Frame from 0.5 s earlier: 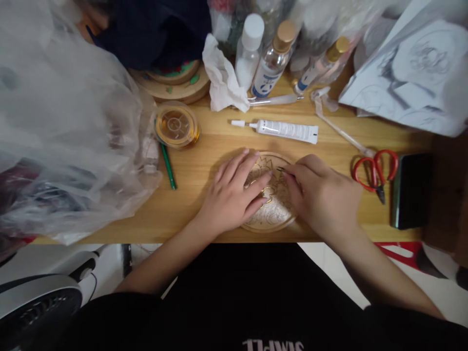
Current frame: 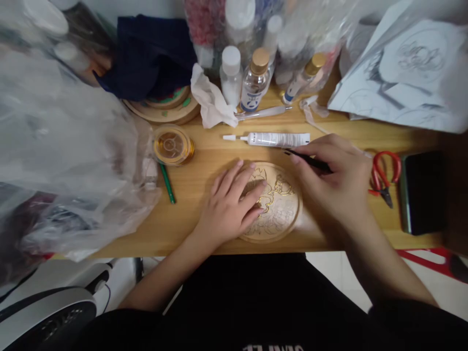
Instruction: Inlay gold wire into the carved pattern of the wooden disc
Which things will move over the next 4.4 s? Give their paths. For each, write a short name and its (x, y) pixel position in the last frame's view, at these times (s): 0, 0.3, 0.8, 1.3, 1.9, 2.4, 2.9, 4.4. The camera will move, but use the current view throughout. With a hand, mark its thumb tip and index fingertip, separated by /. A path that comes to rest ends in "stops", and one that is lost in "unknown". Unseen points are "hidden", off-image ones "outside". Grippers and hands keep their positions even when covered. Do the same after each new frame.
black metal tweezers: (312, 161) (321, 156) (314, 155) (315, 157) (301, 148) (298, 146) (296, 149) (319, 180)
left hand: (262, 207)/(264, 185) (266, 210)/(265, 181) (271, 214)/(267, 181) (270, 224)/(268, 181) (269, 227)/(268, 183) (273, 230)/(271, 182) (278, 227)/(264, 186) (281, 211)/(273, 177)
right hand: (293, 158)/(288, 154) (302, 152)/(298, 149) (297, 154)/(293, 151) (299, 155)/(293, 151) (288, 144)/(283, 132) (284, 143)/(280, 130) (284, 144)/(282, 130) (337, 157)/(306, 173)

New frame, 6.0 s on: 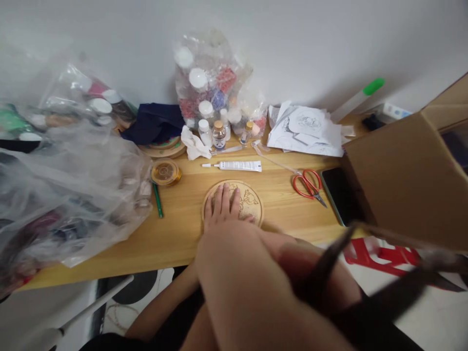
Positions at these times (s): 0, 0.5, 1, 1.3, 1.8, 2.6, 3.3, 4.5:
black metal tweezers: hidden hidden (256, 178) (256, 191) (249, 198) (231, 210) (215, 276) (275, 207)
left hand: (248, 215)/(235, 190) (248, 214)/(236, 190) (248, 215)/(238, 192) (239, 208)/(238, 190) (239, 190)/(241, 191) (207, 192)/(210, 193) (157, 262)/(175, 251) (166, 273)/(161, 268)

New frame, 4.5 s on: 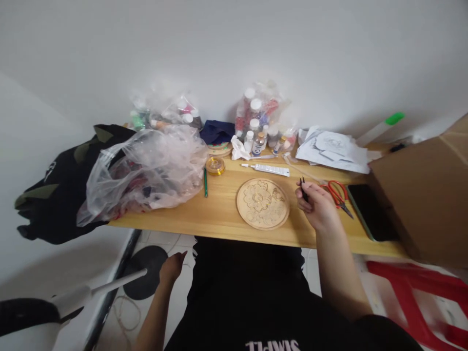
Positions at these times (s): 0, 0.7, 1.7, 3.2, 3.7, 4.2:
black metal tweezers: (304, 192) (305, 190) (305, 185) (327, 105) (324, 104) (323, 104)
right hand: (301, 185)/(298, 186) (299, 180)/(296, 185) (300, 182)/(296, 182) (315, 116)/(315, 87) (316, 119)/(315, 83) (321, 118)/(318, 82)

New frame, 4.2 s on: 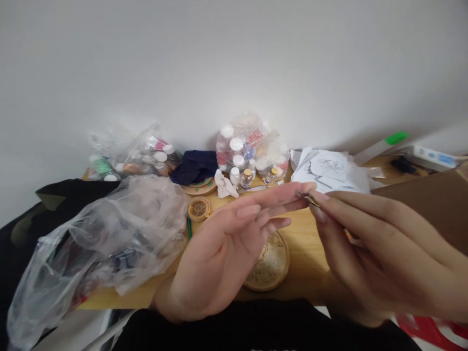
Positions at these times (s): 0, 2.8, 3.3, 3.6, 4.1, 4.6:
left hand: (260, 200)/(307, 187) (254, 196)/(313, 192) (253, 199)/(316, 193) (255, 201)/(317, 197) (257, 204)/(317, 195) (256, 203)/(315, 192)

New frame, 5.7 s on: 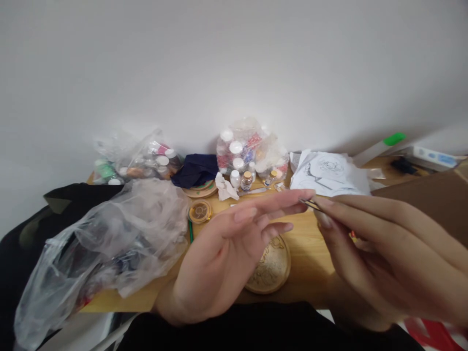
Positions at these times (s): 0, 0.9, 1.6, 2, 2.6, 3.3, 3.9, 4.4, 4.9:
right hand: (330, 207)/(314, 212) (319, 217)/(302, 217) (324, 214)/(301, 209) (323, 215)/(300, 213) (328, 215)/(307, 208) (330, 210)/(310, 211) unknown

